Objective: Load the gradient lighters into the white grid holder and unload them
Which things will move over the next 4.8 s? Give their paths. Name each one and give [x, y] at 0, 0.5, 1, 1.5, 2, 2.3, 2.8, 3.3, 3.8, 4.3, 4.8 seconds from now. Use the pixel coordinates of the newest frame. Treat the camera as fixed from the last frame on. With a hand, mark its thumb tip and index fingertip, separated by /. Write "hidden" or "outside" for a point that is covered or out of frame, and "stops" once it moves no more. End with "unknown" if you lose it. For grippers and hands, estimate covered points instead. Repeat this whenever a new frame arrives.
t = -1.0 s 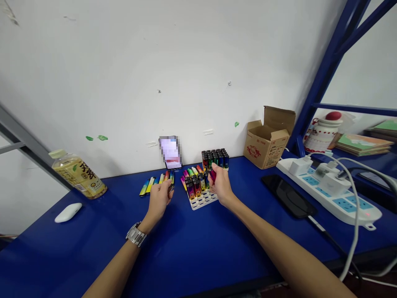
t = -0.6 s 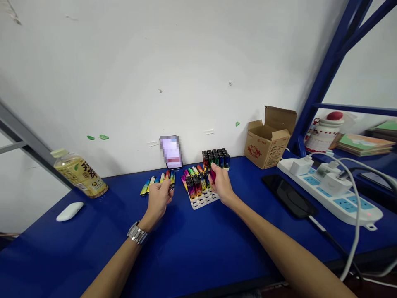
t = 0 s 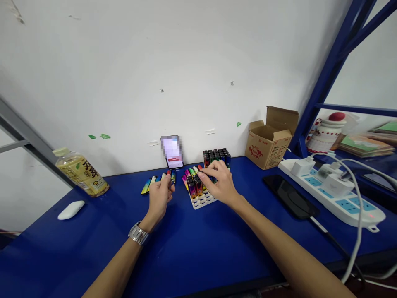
magenta gradient lighter: [203, 175] [205, 185] stops
white-yellow gradient lighter: [170, 182] [174, 175] [174, 174] [198, 176] [212, 184] stops
blue-yellow gradient lighter: [152, 181] [152, 181] [152, 181] [152, 181] [157, 182] [160, 182] [159, 186] [156, 182] [180, 173] [222, 165] [226, 170]
pale yellow gradient lighter: [157, 183] [157, 183] [157, 183] [157, 183] [159, 186] [159, 187] [160, 188] [163, 185] [168, 180] [175, 172] [175, 173]
blue-yellow gradient lighter: [146, 187] [146, 187] [146, 187] [146, 187] hidden hidden hidden hidden hidden [172, 176] [172, 177]
left hand: [170, 175]/[172, 189] [173, 174]/[177, 175] [176, 175]/[178, 174] [183, 183]/[185, 174] [163, 181]/[154, 178] [167, 184]/[157, 177] [159, 190]/[154, 188] [151, 188]/[152, 186] [180, 180]/[179, 166] [179, 179]/[176, 166] [176, 179]/[176, 168]
right hand: [201, 173]/[199, 174] [210, 179]/[202, 177] [212, 179]/[205, 177] [206, 171]/[203, 172] [210, 178]/[206, 177] [212, 176]/[207, 174] [212, 176]/[208, 174] [206, 179]/[203, 171] [189, 184]/[190, 174] [218, 166]/[214, 166] [225, 156]/[225, 175]

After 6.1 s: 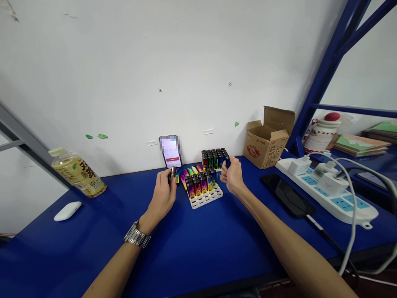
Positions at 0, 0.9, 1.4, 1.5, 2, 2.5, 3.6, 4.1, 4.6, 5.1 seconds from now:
blue-yellow gradient lighter: [227, 164] [219, 169] [215, 180] [215, 180] hidden hidden hidden hidden hidden hidden
pale yellow gradient lighter: [173, 173] [173, 173] [173, 173] [173, 173] [188, 178] [217, 163] [209, 176] [209, 175] [197, 177] [201, 191]
blue-yellow gradient lighter: [170, 177] [170, 177] [169, 178] [169, 178] [182, 187] [175, 179] [172, 185] [173, 184] [186, 181] [194, 196]
left hand: [174, 179]/[174, 169] [175, 179]/[174, 169] [174, 179]/[174, 169] [175, 179]/[174, 169] [186, 187]/[188, 174] [180, 180]/[178, 168] [179, 181]/[176, 191] [182, 178]/[177, 191] [186, 183]/[186, 181] [193, 192]/[188, 195]
right hand: [229, 156]/[228, 167] [222, 156]/[220, 163] [216, 170]/[215, 171] [216, 170]/[216, 172] [195, 179]/[191, 170] [213, 161]/[212, 165] [207, 165]/[212, 181] [208, 168]/[213, 182] [197, 175]/[195, 177] [202, 181]/[199, 182]

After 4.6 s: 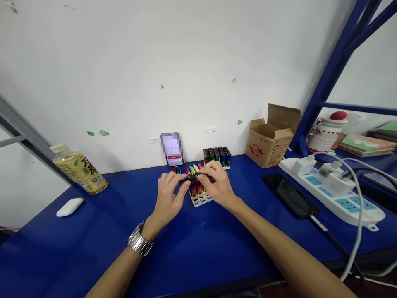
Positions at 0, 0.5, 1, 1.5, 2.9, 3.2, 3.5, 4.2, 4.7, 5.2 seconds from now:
pale yellow gradient lighter: [200, 175] [203, 190] stops
blue-yellow gradient lighter: [188, 179] [196, 195] [195, 195] [193, 192] stops
blue-yellow gradient lighter: hidden [179, 175] [179, 175] [179, 175] [172, 163] [203, 168] [208, 170] [224, 166] [214, 167] [203, 184]
red-yellow gradient lighter: hidden [174, 175] [174, 175] [174, 175] [168, 160] [198, 169] [200, 169] [162, 172] [163, 174] [165, 175]
left hand: [187, 182]/[187, 179] [195, 190]/[189, 193] [194, 192]/[187, 199] [165, 142]/[165, 150] [172, 167]/[171, 159] [194, 174]/[198, 160] [202, 178]/[201, 163] [169, 171]/[168, 170] [169, 174]/[169, 173] [171, 175]/[171, 174]
right hand: [199, 174]/[197, 175] [204, 180]/[200, 180] [202, 184]/[196, 184] [203, 179]/[199, 180] [199, 177]/[196, 175] [196, 176]/[192, 164] [204, 173]/[194, 168] [214, 164]/[224, 174] [215, 158]/[207, 172] [198, 183]/[203, 182]

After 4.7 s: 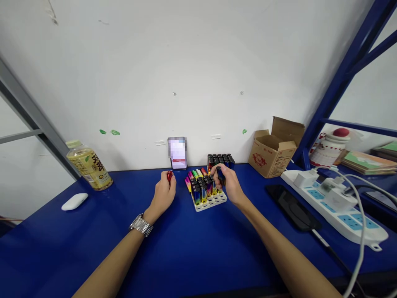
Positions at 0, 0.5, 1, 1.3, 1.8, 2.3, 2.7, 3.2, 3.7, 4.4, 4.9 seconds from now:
blue-yellow gradient lighter: [220, 173] [208, 189] [209, 193] hidden hidden hidden [210, 192] stops
yellow gradient lighter with black top: hidden hidden hidden [181, 190] [194, 182] [211, 175] [226, 170] [226, 170] [225, 171] [230, 174] [230, 173]
red-yellow gradient lighter: [169, 176] [171, 177] [172, 177] [172, 176] [186, 185] [176, 179] [171, 179] [174, 184] stops
left hand: [174, 176]/[174, 176] [176, 177]/[176, 177] [177, 177]/[177, 176] [182, 175]/[180, 171] [193, 184]/[193, 177] [184, 177]/[184, 171] [177, 173]/[173, 189] [183, 178]/[176, 192] stops
right hand: [220, 165]/[212, 177] [203, 187]/[207, 186] [205, 188]/[215, 189] [195, 192]/[202, 186] [193, 190]/[192, 189] [206, 179]/[206, 179] [218, 168]/[227, 179] unknown

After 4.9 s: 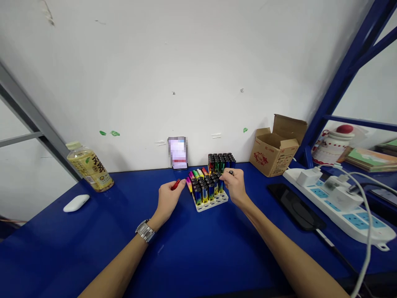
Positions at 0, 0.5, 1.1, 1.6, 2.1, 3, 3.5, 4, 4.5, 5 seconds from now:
white grid holder: [211, 200] [211, 200] [211, 200] [211, 200] [211, 200] [211, 200] [211, 200] [211, 200] [211, 200] [198, 206]
yellow gradient lighter with black top: [231, 173] [229, 174] [227, 169] [217, 189] [217, 189] [218, 190] [218, 190] [218, 190] [218, 190] hidden
red-yellow gradient lighter: [176, 185] [176, 184] [174, 182] [177, 179] [178, 179] [182, 178] [204, 182] [224, 187] [223, 188] [211, 196]
pink gradient lighter: [189, 184] [189, 184] [189, 184] [189, 184] [189, 184] [189, 184] [189, 184] [189, 184] [189, 184] [178, 173]
left hand: [184, 179]/[176, 192] [183, 182]/[172, 193] [183, 177]/[178, 190] [183, 176]/[184, 187] [184, 177]/[184, 188] [184, 178]/[187, 187] [189, 190]/[188, 183] [183, 186]/[188, 182] [187, 188]/[191, 186] [174, 186]/[179, 180]
right hand: [222, 176]/[234, 181] [219, 173]/[230, 183] [220, 166]/[217, 167] [215, 184]/[214, 183] [213, 183]/[217, 184] [215, 178]/[217, 178] [215, 174]/[212, 177] [223, 178]/[225, 180] [220, 176]/[222, 176] [209, 176]/[209, 189]

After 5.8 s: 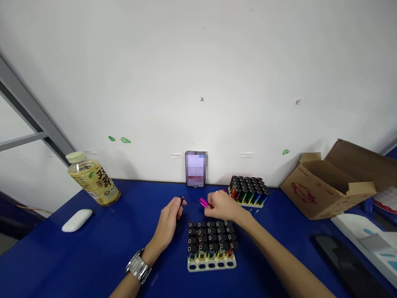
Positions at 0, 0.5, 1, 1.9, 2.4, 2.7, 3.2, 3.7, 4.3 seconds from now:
pink gradient lighter: [181, 201] [184, 210] [192, 200] [192, 202] [195, 202] [195, 202] [195, 202] [195, 201] [188, 200]
pink gradient lighter: [205, 204] [236, 204] [243, 208] [237, 211] [237, 211] [237, 212] [236, 212] [238, 211] [239, 209]
left hand: [181, 199]/[185, 205] [183, 201]/[183, 219] [190, 188]/[194, 204] [201, 196]/[194, 211] [199, 201]/[192, 213] [200, 200]/[193, 212] [198, 201]/[192, 212] [201, 196]/[195, 210] [188, 192]/[190, 196]
right hand: [208, 211]/[213, 210] [231, 206]/[233, 206] [234, 206]/[244, 224] [227, 210]/[240, 225] [227, 211]/[240, 223] [227, 212]/[240, 223] [227, 212]/[241, 223] [230, 210]/[241, 220] [232, 206]/[238, 219]

